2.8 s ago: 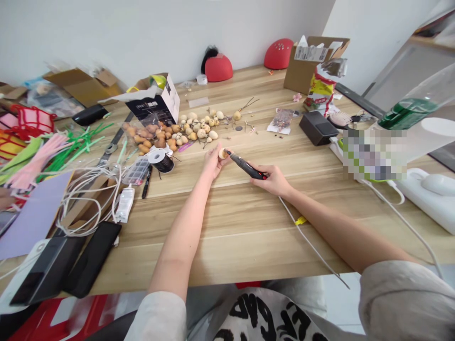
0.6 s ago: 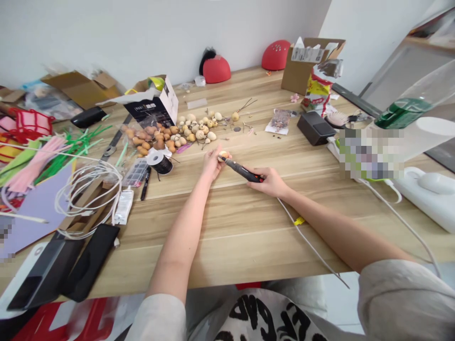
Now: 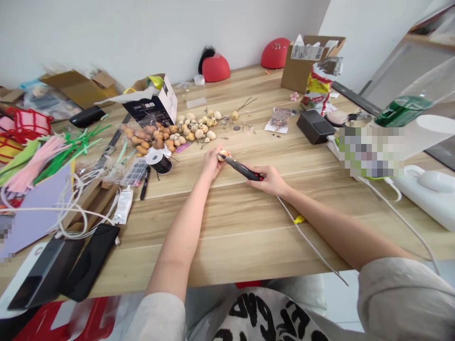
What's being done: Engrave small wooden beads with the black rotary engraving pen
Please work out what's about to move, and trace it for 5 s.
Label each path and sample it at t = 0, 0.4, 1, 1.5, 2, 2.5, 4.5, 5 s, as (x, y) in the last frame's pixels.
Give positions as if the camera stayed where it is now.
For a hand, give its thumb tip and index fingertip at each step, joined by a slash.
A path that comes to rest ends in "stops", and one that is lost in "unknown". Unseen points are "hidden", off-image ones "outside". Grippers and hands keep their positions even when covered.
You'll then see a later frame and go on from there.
black rotary engraving pen: (242, 170) (245, 167) (243, 169) (244, 167) (245, 165) (242, 169) (250, 163) (251, 164)
small pale wooden bead: (223, 153) (221, 155) (222, 154) (221, 155) (221, 154) (222, 153) (243, 171) (244, 173)
left hand: (223, 141)/(223, 151) (222, 141)/(222, 150) (223, 140)/(222, 151) (222, 141)/(222, 151) (222, 141)/(222, 150) (221, 140)/(222, 150) (250, 155)/(252, 159) (252, 157)/(254, 159)

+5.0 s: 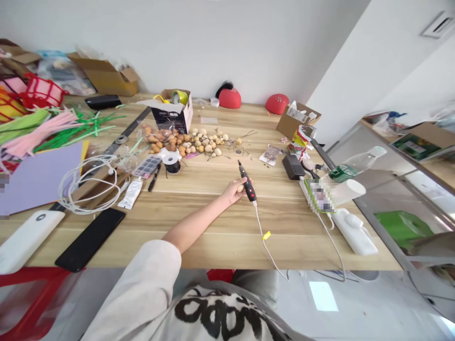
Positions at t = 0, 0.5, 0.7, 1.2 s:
black rotary engraving pen: (247, 183) (248, 183) (246, 180) (270, 173)
small pale wooden bead: (240, 189) (240, 189) (245, 187) (258, 182)
left hand: (249, 178)/(249, 180) (249, 178)/(248, 181) (247, 176)/(242, 181) (258, 202)/(257, 179)

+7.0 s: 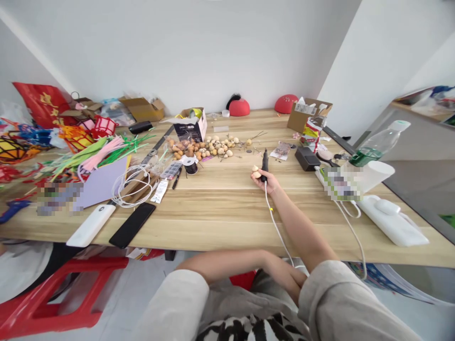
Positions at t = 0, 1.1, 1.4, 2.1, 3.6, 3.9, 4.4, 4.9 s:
black rotary engraving pen: (264, 166) (254, 166) (252, 168) (255, 173) (251, 181) stops
small pale wooden bead: (255, 171) (240, 171) (239, 170) stops
left hand: (344, 311)/(338, 312) (240, 173)/(236, 173) (240, 173)/(234, 171) (237, 172)/(235, 165) stops
right hand: (255, 170)/(257, 170) (246, 177)/(247, 173) (247, 175)/(248, 174) (256, 185)/(254, 179) (250, 191)/(248, 177) stops

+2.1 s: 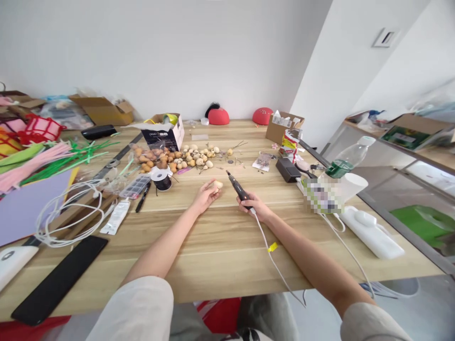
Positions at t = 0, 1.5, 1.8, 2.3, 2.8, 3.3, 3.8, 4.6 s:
black rotary engraving pen: (239, 189) (235, 197) stops
right hand: (240, 203)/(238, 196) (234, 209)/(230, 193) stops

